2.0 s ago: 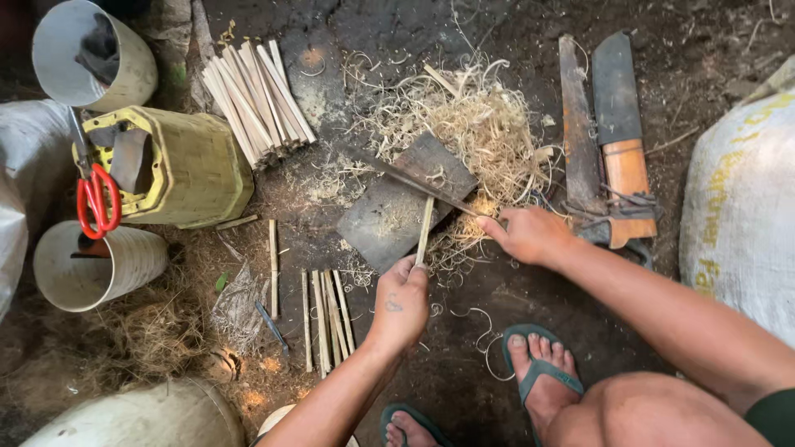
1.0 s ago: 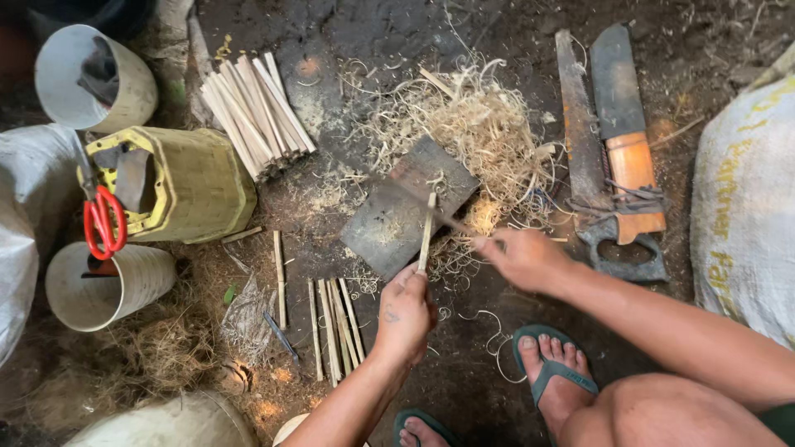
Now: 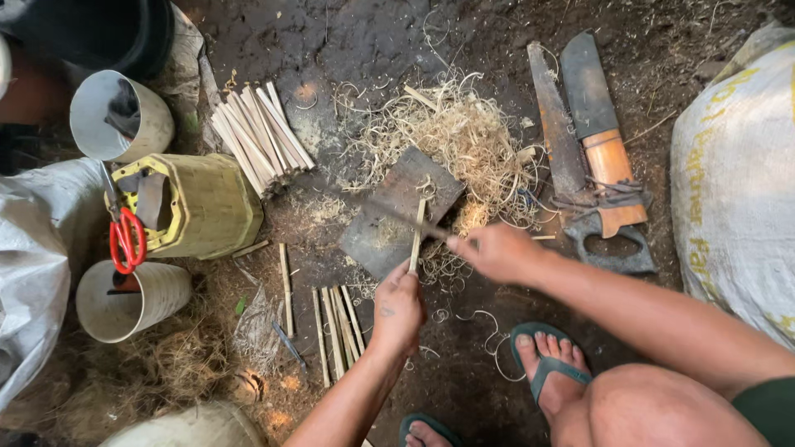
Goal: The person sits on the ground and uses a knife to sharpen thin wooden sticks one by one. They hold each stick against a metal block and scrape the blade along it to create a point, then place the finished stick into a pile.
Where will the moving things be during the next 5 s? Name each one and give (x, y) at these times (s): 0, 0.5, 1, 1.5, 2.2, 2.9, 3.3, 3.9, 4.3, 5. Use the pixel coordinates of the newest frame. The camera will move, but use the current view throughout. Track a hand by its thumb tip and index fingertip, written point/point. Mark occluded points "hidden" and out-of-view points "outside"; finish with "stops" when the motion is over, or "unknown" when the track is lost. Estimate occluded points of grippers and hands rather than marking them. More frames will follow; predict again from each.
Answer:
long machete knife: (422, 226) (404, 198) (417, 223) (405, 234) (395, 264) (429, 236) (419, 212) (424, 202) (470, 163) (473, 175)
thin wooden stick: (417, 237) (416, 242) (420, 236) (418, 240) (417, 235) (414, 244) (412, 244) (416, 250) (293, 336) hidden
left hand: (412, 277)/(415, 259) (414, 279)/(422, 257) (416, 280)/(420, 254) (404, 276)/(417, 253) (400, 278)/(406, 279) (403, 281)/(417, 256) (400, 280)/(414, 259) (400, 287)/(417, 266) (304, 374)/(303, 369) (284, 331)/(270, 333)
right hand: (451, 247)/(478, 258) (448, 220)/(478, 227) (459, 247)/(487, 254) (464, 266)/(483, 270) (457, 286)/(482, 281) (467, 274)/(484, 276) (473, 248)/(493, 256) (476, 228)/(503, 236) (497, 204)/(518, 232) (512, 226)/(522, 250)

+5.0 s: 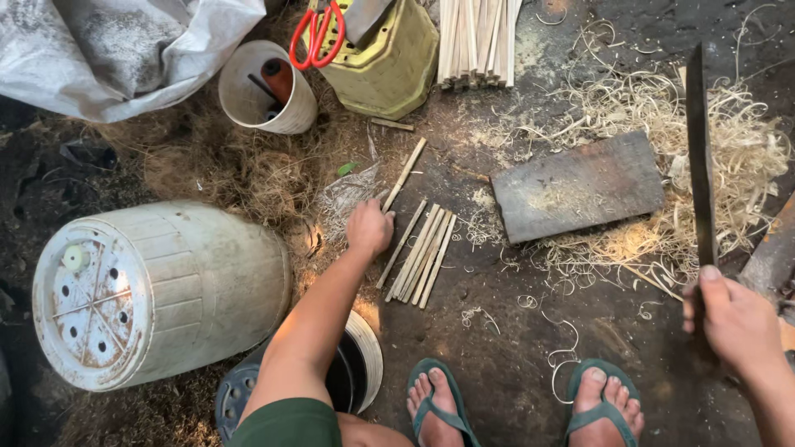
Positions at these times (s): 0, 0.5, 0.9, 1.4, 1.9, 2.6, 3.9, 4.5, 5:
long machete knife: (703, 199) (692, 205) (652, 200) (583, 221) (585, 213) (573, 226) (767, 154) (661, 151) (752, 158)
thin wooden stick: (402, 178) (494, 179) (562, 201) (560, 207) (563, 208) (571, 212) (514, 214) (547, 299) (554, 319)
left hand: (391, 214)/(375, 207) (477, 225)/(480, 230) (559, 240)/(544, 233) (573, 243)/(572, 246) (577, 248)/(575, 251) (589, 239)/(596, 249) (628, 248)/(626, 244) (641, 291)/(644, 292) (647, 330)/(649, 330)
right hand: (707, 272)/(687, 300) (694, 278)/(677, 298) (670, 286)/(659, 303) (637, 284)/(649, 295) (648, 280)/(662, 290) (641, 289)/(642, 298) (679, 263)/(676, 259) (685, 283)/(703, 270) (743, 254)/(750, 248)

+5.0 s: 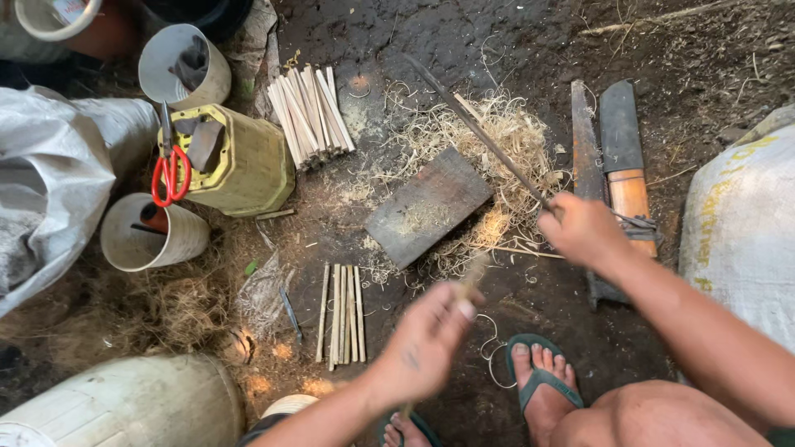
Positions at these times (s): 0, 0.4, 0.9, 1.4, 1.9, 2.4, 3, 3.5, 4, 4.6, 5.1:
long machete knife: (499, 154) (410, 252) (423, 233) (484, 161) (511, 175) (534, 164) (461, 191) (465, 199) (430, 197) (529, 184) (698, 164)
thin wooden stick: (445, 329) (437, 309) (436, 316) (474, 272) (466, 230) (416, 228) (297, 306) (329, 300) hidden hidden hidden
small bunch of wooden sticks: (342, 314) (342, 314) (342, 314) (342, 314) (342, 314) (342, 314) (332, 311) (338, 307) (315, 304) (298, 238) (308, 228)
left hand: (464, 311)/(474, 310) (454, 275)/(455, 293) (436, 272)/(453, 259) (470, 289)/(472, 256) (449, 286)/(462, 286) (405, 303)/(415, 299) (356, 341)/(300, 330) (347, 336)/(327, 326) (342, 319)/(319, 318) (325, 263)/(292, 252) (411, 227)/(392, 206)
right hand: (529, 221)/(534, 215) (501, 273)/(509, 254) (504, 279)/(509, 267) (501, 240)/(504, 254) (507, 220)/(516, 223) (539, 192)/(561, 196) (501, 253)/(526, 242) (493, 255)/(514, 243) (470, 231)/(496, 217) (548, 259)/(573, 255) (655, 233)/(697, 239)

